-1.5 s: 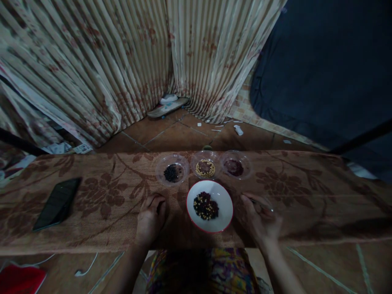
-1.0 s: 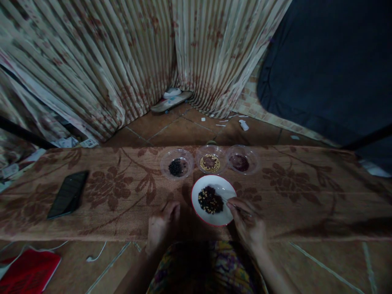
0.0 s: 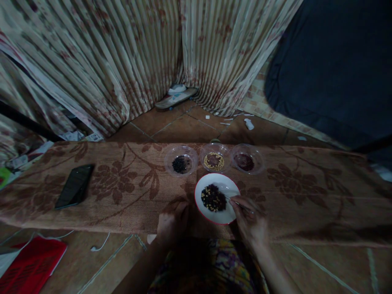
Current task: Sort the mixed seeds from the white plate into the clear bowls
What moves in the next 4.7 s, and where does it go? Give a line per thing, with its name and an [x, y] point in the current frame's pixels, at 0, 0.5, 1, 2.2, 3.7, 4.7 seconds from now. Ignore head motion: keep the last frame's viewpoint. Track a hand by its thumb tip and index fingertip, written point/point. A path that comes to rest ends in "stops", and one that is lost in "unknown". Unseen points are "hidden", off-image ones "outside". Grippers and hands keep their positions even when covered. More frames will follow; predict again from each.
pair of metal chopsticks: [236, 204] [236, 203] [236, 204] [237, 204] [234, 216] [249, 210]
right hand: [232, 203]/[230, 201] [232, 203]/[231, 201] [233, 203]/[231, 201] [233, 203]/[231, 202] [229, 215]/[225, 215] [246, 210]/[241, 209]

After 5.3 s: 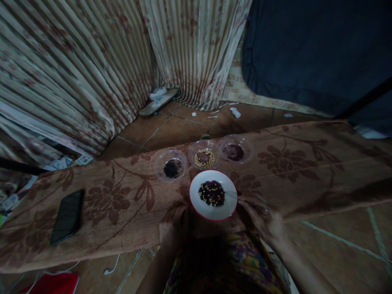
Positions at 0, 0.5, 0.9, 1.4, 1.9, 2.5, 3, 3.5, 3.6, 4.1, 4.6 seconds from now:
pair of metal chopsticks: [244, 201] [247, 172] [241, 167] [220, 164] stops
right hand: [241, 203]/[237, 201] [238, 172]/[236, 172] [235, 167]/[233, 166] [214, 164]/[211, 167] stops

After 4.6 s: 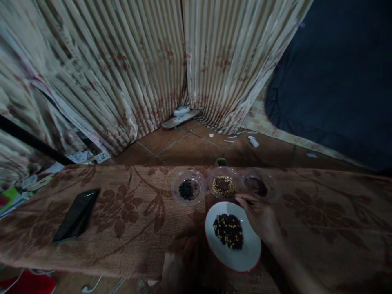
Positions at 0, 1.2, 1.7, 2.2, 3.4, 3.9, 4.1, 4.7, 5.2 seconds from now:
pair of metal chopsticks: [243, 199] [243, 199] [243, 197] [244, 197] [247, 197] [249, 198] [251, 198] [311, 211] [291, 258]
left hand: [194, 244]/[199, 246] [200, 250]/[197, 236] unknown
right hand: [239, 198]/[235, 199] [237, 197]/[234, 199] [238, 196]/[236, 198] [239, 196]/[237, 199] [241, 195]/[240, 198] [242, 196]/[241, 199] [244, 196]/[242, 198] [300, 206]/[301, 208] [286, 256]/[279, 249]

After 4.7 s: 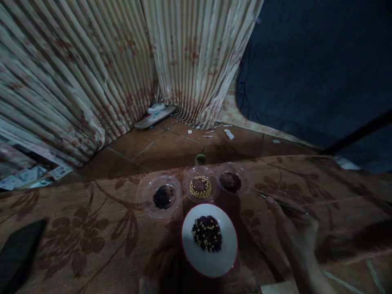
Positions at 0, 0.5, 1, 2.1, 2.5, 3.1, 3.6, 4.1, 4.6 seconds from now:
pair of metal chopsticks: [276, 201] [262, 252] [272, 288] [270, 287] [230, 241] [218, 237] [223, 252] [219, 261] [234, 248]
left hand: [177, 260]/[174, 249] [173, 255]/[176, 252] [172, 256]/[175, 248] [171, 255]/[174, 249] [171, 258]/[176, 252] [172, 259]/[177, 255] [173, 260]/[178, 256] stops
right hand: [267, 198]/[267, 199] [258, 253]/[252, 245] [270, 293]/[255, 277] outside/[253, 277] [229, 246]/[219, 241] [218, 239]/[210, 238] [224, 253]/[217, 250] [220, 263]/[212, 257] [231, 255]/[227, 249]

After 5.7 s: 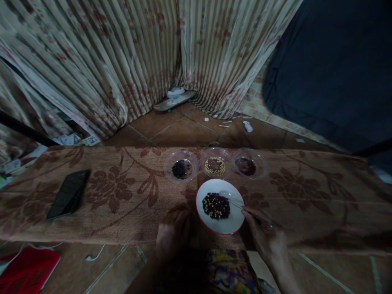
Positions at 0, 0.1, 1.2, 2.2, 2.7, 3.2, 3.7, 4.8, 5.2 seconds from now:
pair of metal chopsticks: [249, 213] [249, 213] [257, 215] [248, 213] [248, 214] [250, 211] [252, 215] [280, 176] [255, 215]
right hand: [245, 214]/[243, 211] [246, 213]/[243, 211] [252, 213]/[250, 210] [243, 213]/[240, 211] [243, 214]/[239, 212] [246, 211]/[241, 210] [247, 215]/[243, 213] [278, 174]/[273, 175] [250, 215]/[246, 213]

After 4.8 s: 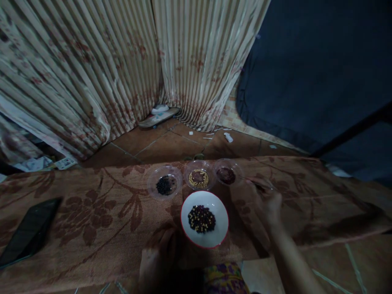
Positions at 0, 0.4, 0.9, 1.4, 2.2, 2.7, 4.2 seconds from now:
pair of metal chopsticks: [253, 182] [236, 223] [230, 230] [231, 229] [231, 226] [231, 225] [259, 194]
right hand: [250, 181]/[248, 182] [232, 224]/[229, 222] [227, 231]/[222, 227] [228, 231]/[224, 228] [226, 226]/[224, 223] [227, 226]/[224, 223] [251, 191]/[249, 191]

